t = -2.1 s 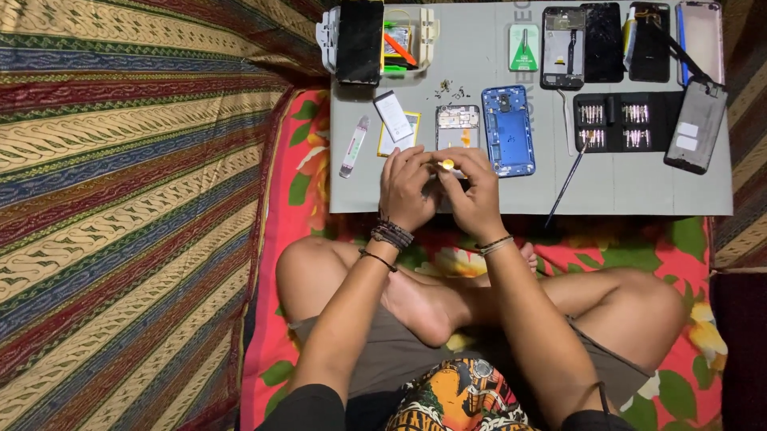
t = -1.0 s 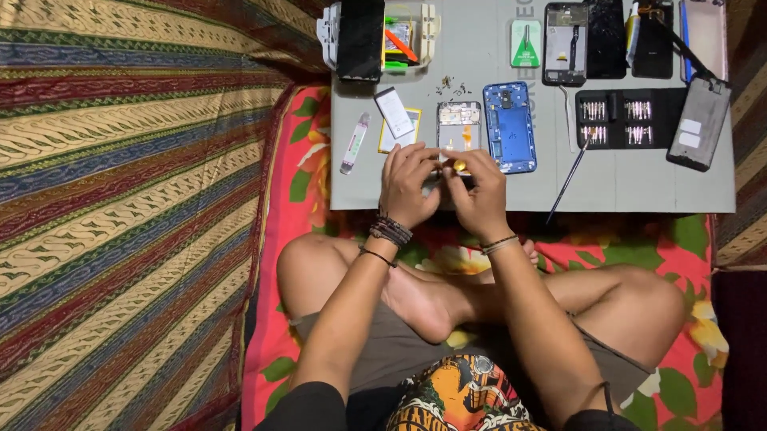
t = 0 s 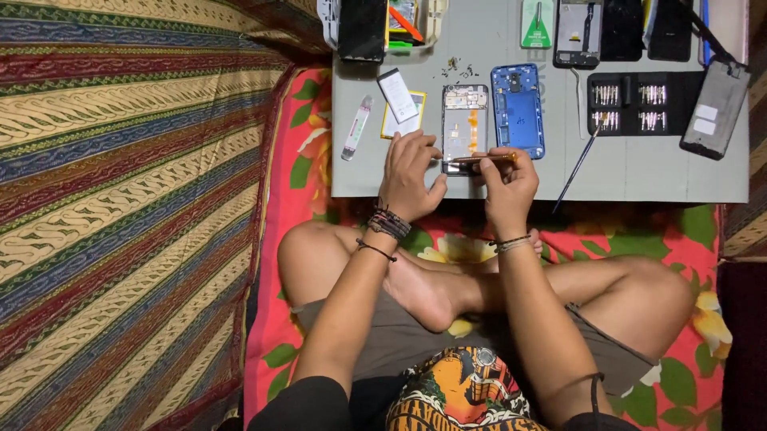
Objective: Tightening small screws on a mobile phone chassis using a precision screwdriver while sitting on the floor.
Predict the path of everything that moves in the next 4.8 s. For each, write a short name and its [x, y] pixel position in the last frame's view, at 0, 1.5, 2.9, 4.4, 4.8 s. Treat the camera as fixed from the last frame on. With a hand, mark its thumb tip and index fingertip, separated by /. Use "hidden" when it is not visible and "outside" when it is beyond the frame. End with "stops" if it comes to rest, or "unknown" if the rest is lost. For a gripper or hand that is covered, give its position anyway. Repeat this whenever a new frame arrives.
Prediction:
gold precision screwdriver: [484, 157] [584, 174] [490, 159] [471, 153] [466, 155]
left hand: [443, 174]/[439, 158] [513, 146]/[508, 123] [451, 174]/[443, 157] [460, 170]/[458, 163] [461, 170]/[460, 163]
right hand: [485, 161]/[493, 153] [587, 173]/[601, 171] [481, 157]/[488, 156] [459, 160]/[473, 134] [463, 160]/[470, 144]

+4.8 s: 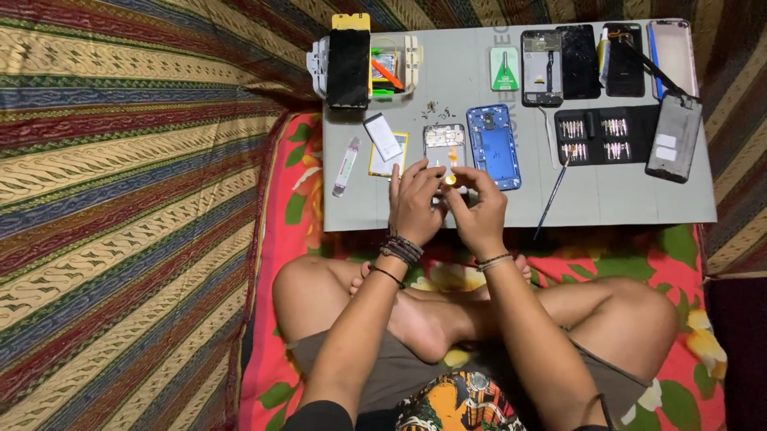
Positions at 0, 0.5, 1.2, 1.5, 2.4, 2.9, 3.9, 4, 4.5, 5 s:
gold precision screwdriver: [449, 182] [457, 174] [461, 189] [440, 177] [453, 180] [453, 182] [484, 186] stops
right hand: [446, 186]/[452, 171] [456, 180]/[459, 161] [451, 185]/[443, 175] [452, 187]/[449, 172] [451, 185]/[446, 176] [451, 187]/[444, 179] [476, 191]/[482, 185] stops

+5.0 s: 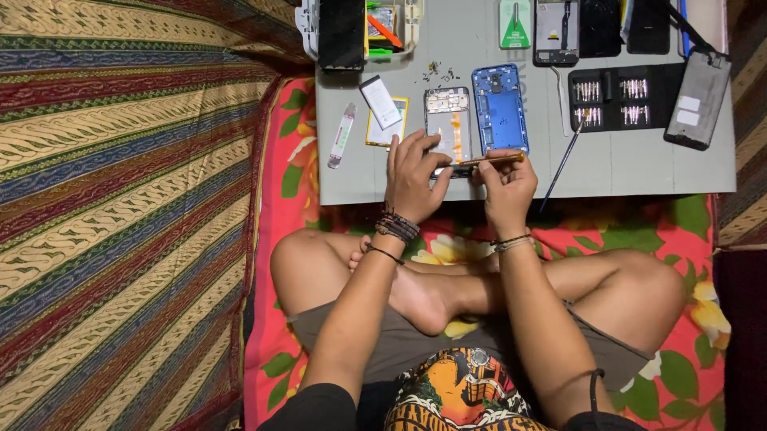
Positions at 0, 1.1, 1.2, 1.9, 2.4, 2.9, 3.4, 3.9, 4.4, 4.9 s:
gold precision screwdriver: [491, 159] [591, 183] [562, 167] [498, 162] [494, 160] [486, 154] [491, 164] [489, 159] [489, 151] [484, 152]
left hand: [451, 168]/[448, 164] [466, 133]/[462, 114] [445, 151]/[442, 133] [446, 176]/[441, 166] [445, 177]/[439, 167] [446, 179]/[441, 169] [472, 171]/[477, 161] [469, 170]/[471, 162] [472, 169]/[468, 163] [466, 167]/[468, 162]
right hand: [485, 162]/[492, 155] [583, 179]/[597, 178] [554, 167]/[564, 164] [489, 163]/[487, 160] [479, 160]/[487, 159] [480, 160]/[471, 157] [485, 163]/[474, 157] [477, 159]/[479, 149] [482, 153]/[488, 142] [478, 153]/[483, 148]

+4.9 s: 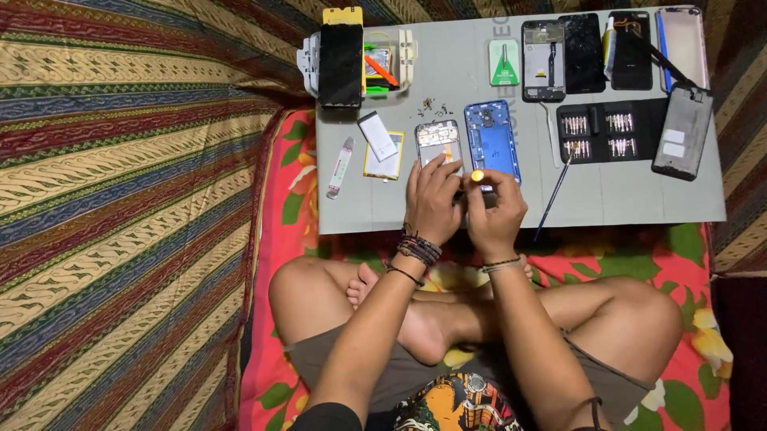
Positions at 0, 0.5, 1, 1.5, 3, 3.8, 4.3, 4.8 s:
gold precision screwdriver: [475, 178] [478, 172] [482, 174] [498, 186] [503, 190] [576, 209] [541, 200] [482, 212]
left hand: [458, 192]/[460, 187] [468, 194]/[464, 186] [466, 194]/[463, 186] [471, 202]/[462, 181] [470, 193]/[463, 192] [507, 164]/[498, 157] [441, 186]/[430, 160] [430, 214]/[421, 188]
right hand: [469, 179]/[474, 175] [474, 176]/[476, 161] [477, 177]/[477, 159] [486, 187]/[490, 181] [502, 189]/[507, 182] [571, 203]/[579, 203] [529, 192]/[533, 191] [476, 209]/[476, 201]

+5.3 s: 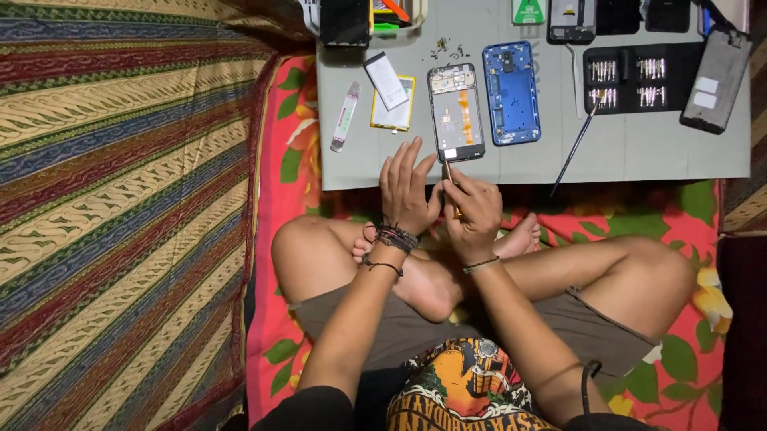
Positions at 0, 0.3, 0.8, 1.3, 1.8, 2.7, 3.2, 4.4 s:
gold precision screwdriver: [452, 187] [455, 192] [470, 194] [602, 134] [626, 130] [616, 129] stops
thin dark-handled brush: [574, 148] [574, 148] [574, 148] [574, 148] [574, 148] [578, 140] [565, 143] [474, 194]
right hand: [446, 188]/[441, 181] [448, 192]/[443, 184] [463, 193]/[462, 181] [575, 151]/[586, 136] [588, 149]/[612, 127] [549, 153]/[574, 137] [561, 158]/[573, 147] [486, 223]/[469, 167]

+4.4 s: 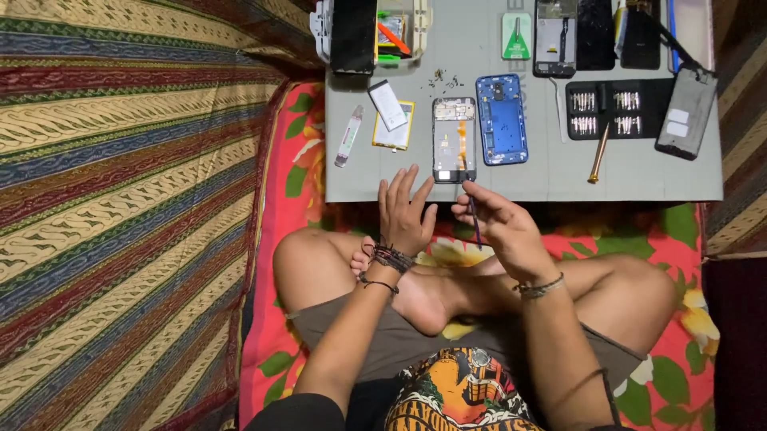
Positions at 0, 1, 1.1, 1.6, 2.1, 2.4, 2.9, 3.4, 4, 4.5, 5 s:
thin dark-handled brush: [472, 208] [463, 207] [464, 206] [467, 212] [482, 204] [492, 204] [494, 207] [496, 204] [493, 208] [500, 210] [498, 212]
right hand: [483, 237]/[467, 185] [454, 197]/[446, 189] [456, 200]/[447, 191] [461, 206]/[451, 199] [472, 194]/[464, 188] [483, 195]/[473, 188] [486, 202]/[475, 200] [481, 200]/[470, 196] [484, 200]/[470, 201] [489, 203]/[473, 205] [490, 205]/[477, 197]

